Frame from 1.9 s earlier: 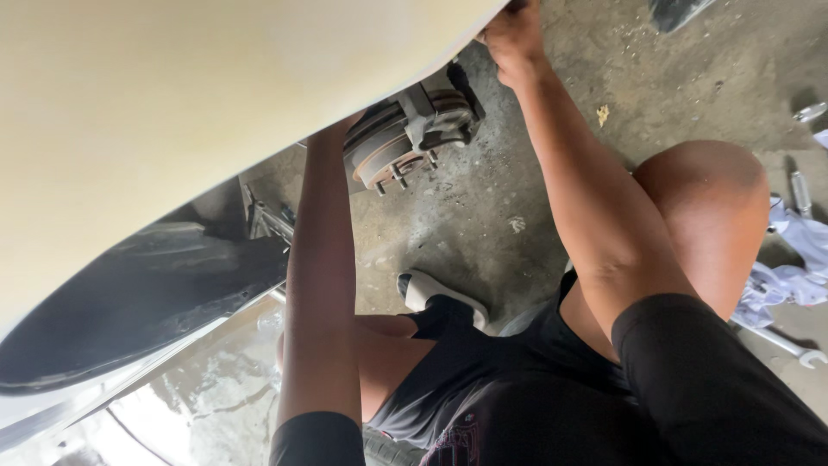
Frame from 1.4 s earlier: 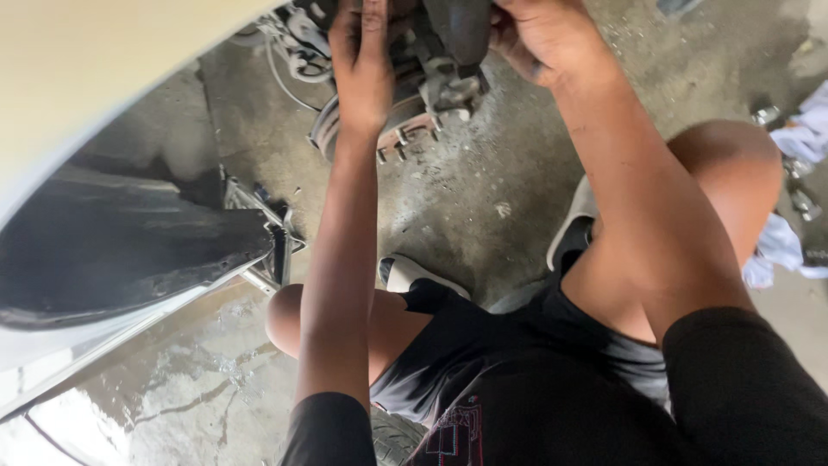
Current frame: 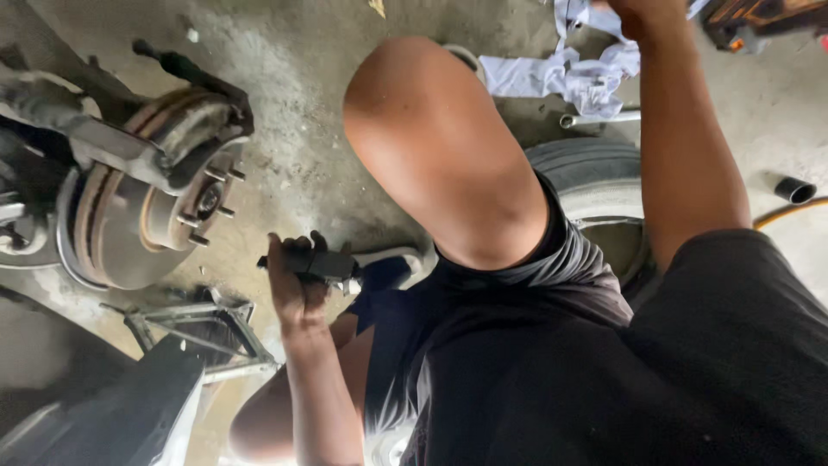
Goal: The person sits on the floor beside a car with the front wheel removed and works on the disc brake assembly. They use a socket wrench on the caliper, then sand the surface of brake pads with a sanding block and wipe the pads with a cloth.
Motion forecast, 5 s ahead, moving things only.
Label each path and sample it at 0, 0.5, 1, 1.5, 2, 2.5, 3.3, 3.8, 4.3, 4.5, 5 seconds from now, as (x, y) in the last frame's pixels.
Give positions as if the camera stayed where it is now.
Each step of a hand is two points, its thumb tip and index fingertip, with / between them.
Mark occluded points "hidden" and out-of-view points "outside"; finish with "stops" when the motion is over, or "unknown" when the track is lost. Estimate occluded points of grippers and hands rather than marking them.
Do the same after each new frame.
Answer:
dark brake pads: (314, 264) (326, 269) (313, 232) (200, 299) (166, 350) (155, 341) (179, 330) (172, 320) (162, 369) (220, 343) (285, 247)
white wiping cloth: hidden hidden hidden (305, 184) (260, 213) (238, 269) (262, 194) (250, 271) (251, 76) (186, 148) (247, 237)
left hand: (267, 240)/(285, 245) (291, 252)/(304, 255) (251, 232)/(282, 213) (101, 346)/(124, 312) (111, 410)/(124, 351) (121, 411)/(120, 351) (124, 399)/(133, 343) (115, 389)/(120, 333) (143, 453)/(184, 302) (187, 435)/(273, 278) (331, 281)/(309, 220)

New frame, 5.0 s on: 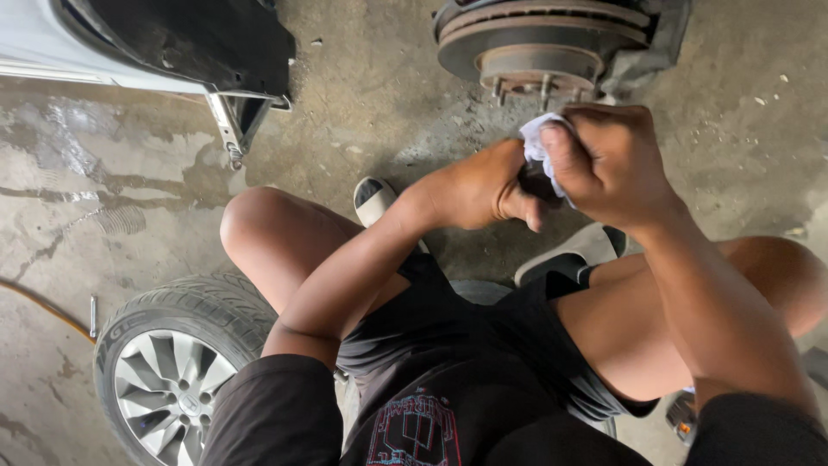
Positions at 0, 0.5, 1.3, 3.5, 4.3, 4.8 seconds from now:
dark brake pads: (537, 181) (514, 141) (478, 78) (416, 193) (421, 176) (380, 197)
white wiping cloth: (543, 145) (521, 153) (520, 193) hidden (728, 398) (728, 398)
left hand: (552, 243)/(550, 191) (550, 252)/(526, 178) (517, 118)/(463, 61) (434, 135)/(438, 168) (435, 131)/(440, 154) (408, 159)/(409, 180)
right hand: (554, 125)/(563, 140) (530, 150)/(545, 150) (528, 171)/(543, 164) unknown

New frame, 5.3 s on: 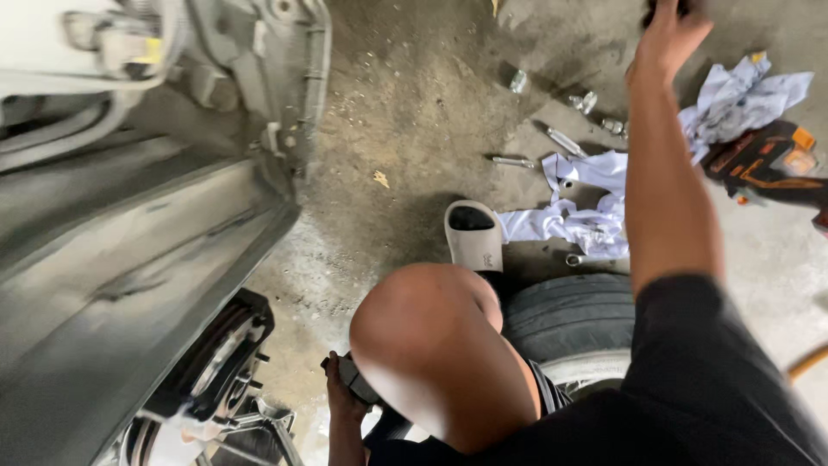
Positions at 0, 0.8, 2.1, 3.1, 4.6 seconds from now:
dark brake pads: (353, 381) (235, 451) (270, 396) (271, 385) (251, 423)
yellow sanding block: hidden outside (230, 395) (309, 434) outside
left hand: (328, 346)/(355, 345) outside/(175, 434) (189, 430)/(225, 362) (228, 411)/(242, 359) (204, 453)/(215, 390)

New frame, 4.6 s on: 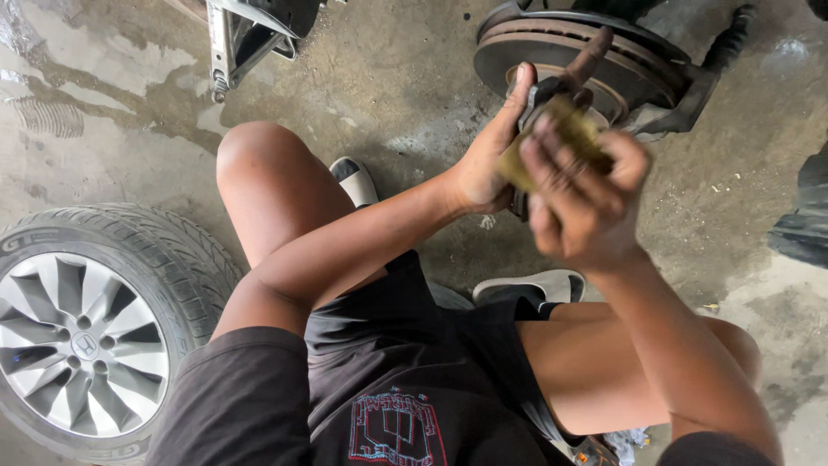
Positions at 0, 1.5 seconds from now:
dark brake pads: (537, 136) (510, 84)
yellow sanding block: (554, 145) (543, 118)
left hand: (517, 71)/(592, 104) (463, 3)/(550, 20)
right hand: (538, 192)/(540, 135) (535, 175)/(523, 131)

